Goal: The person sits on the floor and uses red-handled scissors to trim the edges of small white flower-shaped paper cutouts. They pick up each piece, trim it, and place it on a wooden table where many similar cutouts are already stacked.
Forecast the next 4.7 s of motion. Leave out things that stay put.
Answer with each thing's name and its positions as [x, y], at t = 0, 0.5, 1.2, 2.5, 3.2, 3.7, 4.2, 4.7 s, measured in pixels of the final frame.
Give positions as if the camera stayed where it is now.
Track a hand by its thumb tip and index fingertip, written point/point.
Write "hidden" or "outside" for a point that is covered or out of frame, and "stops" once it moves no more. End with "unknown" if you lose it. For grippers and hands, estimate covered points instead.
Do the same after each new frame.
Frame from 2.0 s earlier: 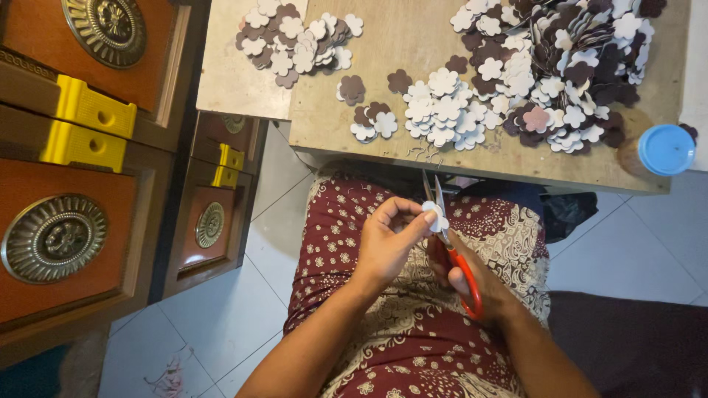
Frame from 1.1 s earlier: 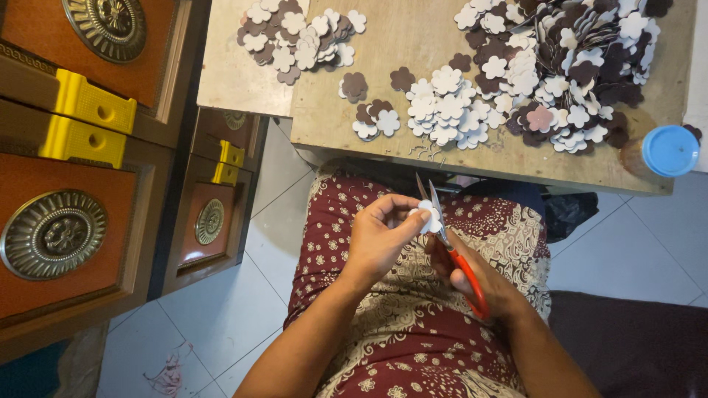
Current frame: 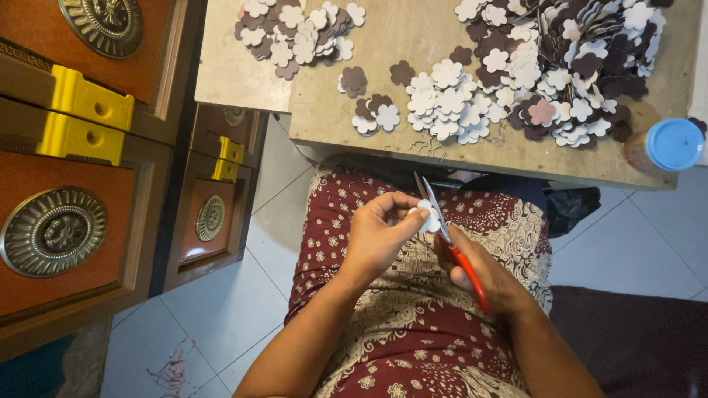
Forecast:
white paper flower cutout: [426, 216] [423, 218] [418, 218] [418, 202] [417, 202] [413, 200] [410, 196] [415, 200]
left hand: [425, 214]/[424, 207] [418, 212]/[417, 208] [415, 212]/[413, 208] [423, 203]/[418, 195] [420, 203]/[416, 193] [415, 202]/[410, 191] [411, 196]/[407, 187] [418, 202]/[413, 193]
right hand: [458, 275]/[435, 247] [459, 277]/[434, 235] [458, 275]/[437, 258] [456, 262]/[428, 226] [458, 264]/[426, 239] [460, 263]/[435, 257] [454, 262]/[435, 258] [455, 265]/[430, 249]

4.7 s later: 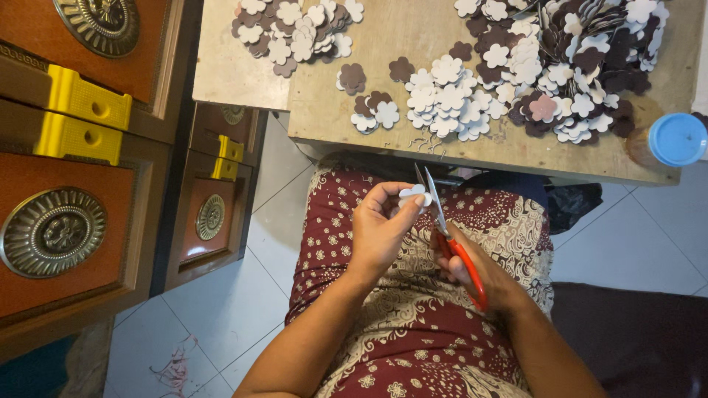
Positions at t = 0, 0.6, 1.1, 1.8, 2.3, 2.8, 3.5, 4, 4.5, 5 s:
white paper flower cutout: [415, 198] [418, 200] [412, 197] [405, 192] [405, 189] [405, 188] [437, 200] [433, 200] [421, 199] [424, 205]
left hand: [418, 199]/[414, 190] [421, 202]/[416, 190] [417, 199]/[408, 186] [406, 193]/[397, 179] [399, 188]/[389, 176] [398, 189]/[390, 176] [437, 208]/[431, 209] [433, 208]/[428, 207] [418, 199]/[417, 190] [422, 202]/[421, 198]
right hand: [456, 263]/[430, 247] [458, 268]/[429, 240] [461, 269]/[438, 257] [456, 266]/[442, 262] [452, 266]/[441, 265] [449, 264]/[437, 261] [466, 261]/[429, 243] [459, 261]/[431, 237] [459, 261]/[425, 241] [463, 266]/[429, 236]

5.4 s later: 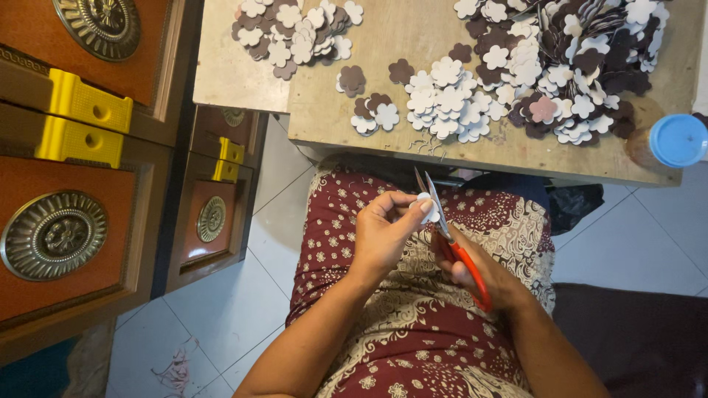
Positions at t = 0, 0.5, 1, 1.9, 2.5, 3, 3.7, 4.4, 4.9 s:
white paper flower cutout: [426, 208] [426, 207] [418, 206] [423, 221] [421, 222] [420, 220] [420, 220] [418, 220] [413, 219]
left hand: [424, 204]/[422, 201] [424, 204]/[423, 201] [415, 201]/[416, 195] [425, 219]/[423, 212] [424, 219]/[422, 212] [423, 216]/[421, 211] [424, 215]/[421, 212] [421, 216]/[418, 211] [415, 216]/[412, 209]
right hand: [462, 270]/[429, 230] [458, 267]/[432, 242] [457, 265]/[441, 254] [457, 278]/[437, 227] [463, 283]/[440, 260] [463, 282]/[434, 242] [464, 282]/[436, 247] [463, 281]/[444, 262] [459, 281]/[443, 267]

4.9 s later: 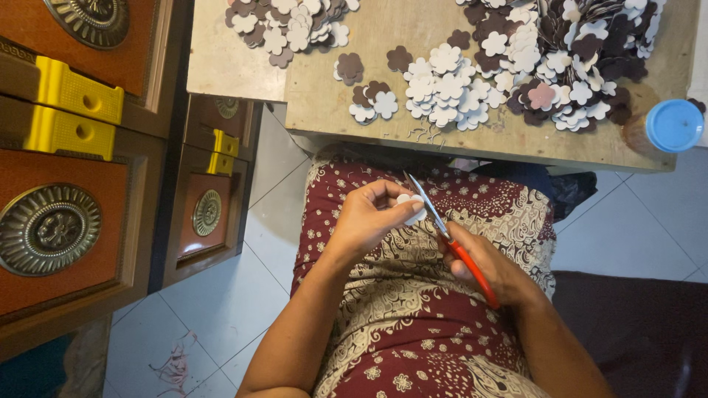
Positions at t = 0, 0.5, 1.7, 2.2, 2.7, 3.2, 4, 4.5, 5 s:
red-handled scissors: [450, 241] [450, 241] [469, 238] [472, 236] [476, 232] [477, 233] [478, 237] [479, 238] [479, 224]
white paper flower cutout: [412, 208] [407, 207] [430, 180] [435, 180] [437, 173] [433, 174] [431, 176] [432, 176] [450, 176]
left hand: [414, 205]/[410, 198] [413, 204]/[409, 195] [429, 185]/[428, 169] [431, 182]/[425, 170] [434, 175]/[427, 165] [432, 176]/[427, 163] [424, 178]/[416, 165] [424, 176]/[416, 165] [446, 178]/[441, 167]
right hand: [458, 268]/[442, 256] [457, 268]/[445, 259] [481, 274]/[442, 228] [484, 267]/[446, 230] [489, 259]/[451, 231] [481, 261]/[465, 245] [485, 262]/[467, 255] [482, 265]/[474, 257] [503, 251]/[445, 227]

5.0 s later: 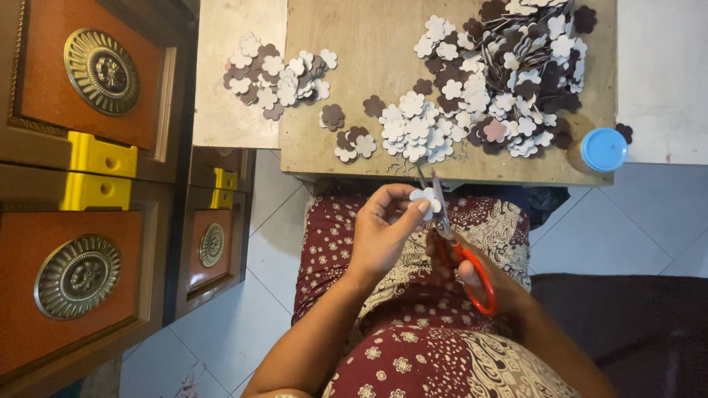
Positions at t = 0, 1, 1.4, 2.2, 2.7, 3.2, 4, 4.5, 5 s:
white paper flower cutout: [426, 202] [437, 209] [435, 209] [423, 207] [421, 208] [422, 210] [412, 205] stops
left hand: [423, 204]/[418, 195] [436, 213]/[434, 212] [434, 213]/[432, 214] [420, 207]/[419, 203] [420, 208]/[420, 201] [422, 208]/[421, 202] [415, 205]/[420, 193] [417, 205]/[413, 194] [420, 209]/[411, 190]
right hand: [472, 266]/[427, 246] [470, 268]/[432, 241] [468, 270]/[434, 240] [470, 268]/[442, 255] [462, 271]/[434, 233] [464, 257]/[433, 243] [459, 263]/[438, 249] [459, 267]/[432, 243] [460, 266]/[436, 242]

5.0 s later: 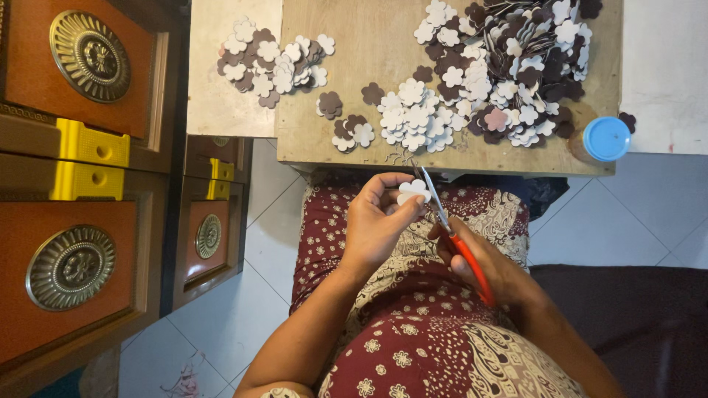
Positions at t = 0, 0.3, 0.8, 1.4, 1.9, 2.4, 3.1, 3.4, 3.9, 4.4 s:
white paper flower cutout: [414, 193] [415, 195] [414, 196] [411, 194] [412, 196] [412, 195] [411, 196] [410, 195] [423, 195] [432, 198]
left hand: [419, 199]/[410, 180] [420, 201]/[411, 182] [419, 201]/[412, 183] [414, 200]/[406, 183] [417, 202]/[406, 185] [413, 201]/[402, 184] [404, 198]/[393, 181] [402, 195]/[393, 180] [419, 196]/[414, 185] [422, 193]/[418, 191]
right hand: [458, 257]/[434, 233] [463, 260]/[437, 225] [462, 259]/[439, 241] [462, 262]/[446, 250] [463, 264]/[442, 251] [464, 265]/[445, 255] [462, 271]/[449, 261] [464, 269]/[453, 264] [475, 262]/[437, 242] [473, 267]/[431, 236]

